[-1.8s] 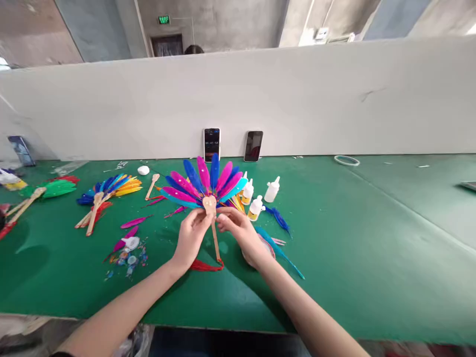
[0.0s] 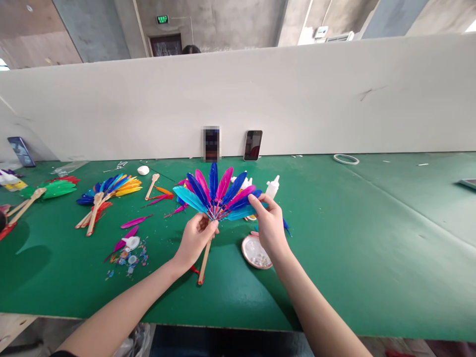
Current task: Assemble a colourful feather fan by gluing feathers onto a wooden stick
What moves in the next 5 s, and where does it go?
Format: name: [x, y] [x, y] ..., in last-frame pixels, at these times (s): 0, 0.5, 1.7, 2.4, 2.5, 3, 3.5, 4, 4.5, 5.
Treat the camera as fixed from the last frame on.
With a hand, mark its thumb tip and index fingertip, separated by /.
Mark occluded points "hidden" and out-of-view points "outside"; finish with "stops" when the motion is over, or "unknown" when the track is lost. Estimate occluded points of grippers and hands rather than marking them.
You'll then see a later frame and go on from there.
right hand: [249, 194]/[255, 205] [247, 195]/[253, 204] [246, 196]/[252, 204] [239, 199]/[239, 203] [239, 199]/[238, 203] [236, 200]/[236, 199] stops

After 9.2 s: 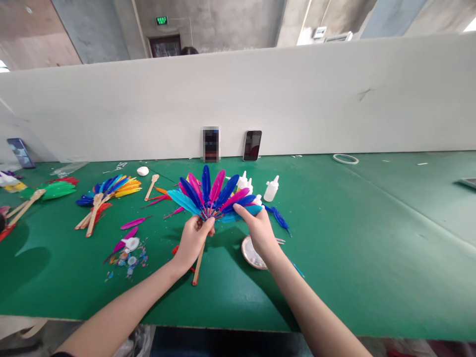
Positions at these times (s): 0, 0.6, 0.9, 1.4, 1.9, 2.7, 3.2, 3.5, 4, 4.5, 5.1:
blue and pink feather fan: [208, 212] [208, 212] [208, 212] [208, 212] [207, 211] [200, 204] [201, 205] [202, 204] [203, 202] stops
left hand: [215, 216]/[211, 228] [214, 216]/[211, 228] [214, 216]/[211, 228] [214, 215]/[210, 228] [212, 214]/[209, 228] [205, 210]/[204, 221] [206, 210]/[207, 221] [207, 210]/[208, 222] [209, 211]/[208, 218] [208, 210]/[210, 213] [202, 206]/[210, 211]
right hand: [234, 203]/[231, 200] [233, 203]/[232, 200] [232, 203]/[231, 201] [232, 203]/[231, 202] [234, 201]/[233, 204] [201, 243]/[199, 248] [199, 243]/[203, 246] [200, 241]/[203, 246] [201, 237]/[205, 242] [206, 234]/[215, 236] [207, 234]/[218, 236]

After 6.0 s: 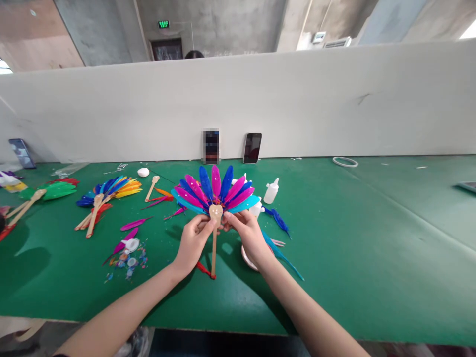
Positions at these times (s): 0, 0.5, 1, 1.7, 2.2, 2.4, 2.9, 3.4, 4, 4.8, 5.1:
left hand: [219, 218]/[218, 224] [217, 218]/[216, 224] [206, 209]/[206, 214] [202, 209]/[202, 211] [210, 213]/[209, 219] [217, 219]/[213, 224] stops
right hand: [224, 212]/[224, 217] [222, 213]/[222, 218] [205, 235]/[210, 236] [204, 237]/[210, 239] [215, 219]/[214, 224] [225, 211]/[225, 217] [225, 211]/[226, 219] [228, 210]/[229, 217] [222, 214]/[224, 220] stops

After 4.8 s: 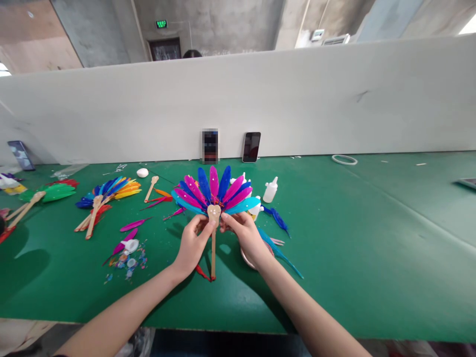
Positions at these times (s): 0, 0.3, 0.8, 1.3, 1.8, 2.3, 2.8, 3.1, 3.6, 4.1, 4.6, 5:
blue and pink feather fan: [214, 208] [213, 208] [205, 201] [205, 203] [204, 201] [202, 200] [202, 200] [207, 200] [179, 226] [198, 259] stops
dark blue feather: hidden hidden hidden hidden hidden hidden hidden hidden [204, 203] [204, 203] [207, 192] [208, 186]
left hand: [216, 219]/[215, 226] [216, 220]/[214, 226] [208, 213]/[206, 219] [209, 213]/[208, 220] [209, 212]/[208, 218] [208, 210]/[210, 215] [205, 212]/[201, 213] [205, 218]/[206, 214] [185, 239]/[191, 235] [206, 279]/[210, 277] [191, 240]/[193, 230] [162, 208]/[163, 206]
right hand: [221, 213]/[223, 218] [221, 213]/[223, 218] [208, 227]/[210, 228] [207, 229]/[208, 230] [204, 235]/[208, 236] [203, 234]/[204, 234] [202, 233]/[200, 233] [203, 231]/[199, 237] [204, 237]/[198, 239] [220, 208]/[214, 207] [224, 203]/[221, 203] [222, 200]/[220, 200]

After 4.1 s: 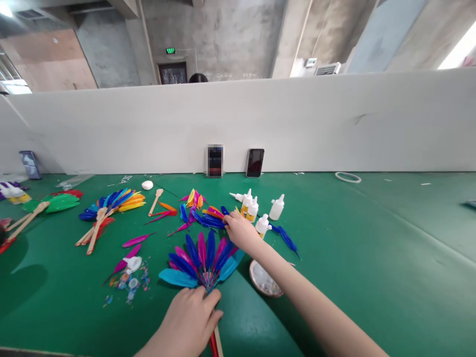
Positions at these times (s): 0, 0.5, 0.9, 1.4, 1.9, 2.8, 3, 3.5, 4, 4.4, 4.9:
dark blue feather: [213, 221] [221, 210] [222, 205] [220, 199] [217, 200] [220, 199] [196, 213] [168, 211] [174, 213] stops
dark blue feather: [184, 213] [184, 213] [184, 213] [184, 213] [169, 205] [179, 207] [179, 207] [175, 208] [177, 210] stops
dark blue feather: [198, 217] [198, 217] [198, 217] [198, 217] [198, 217] [198, 217] [198, 217] [198, 217] [198, 217] [198, 217] [212, 217]
magenta feather: [182, 227] [182, 227] [182, 227] [181, 224] [183, 204] [188, 206] [184, 223] stops
left hand: [217, 305]/[220, 302] [201, 259]/[202, 248] [170, 223]/[171, 221] [174, 226]/[176, 230] [182, 215]/[178, 210] [199, 219]/[200, 217] [199, 216]/[197, 221] [179, 209]/[173, 219] [179, 210]/[175, 219] [179, 210]/[174, 217] [182, 211]/[178, 215]
right hand: [229, 225]/[223, 224] [233, 219]/[229, 219] [230, 216]/[229, 217] [225, 215]/[227, 215] [226, 216]/[225, 213] [216, 217]/[220, 217] [207, 227]/[207, 230] [223, 227]/[223, 229] [219, 226]/[216, 225] [226, 228]/[222, 227] [221, 225]/[220, 230]

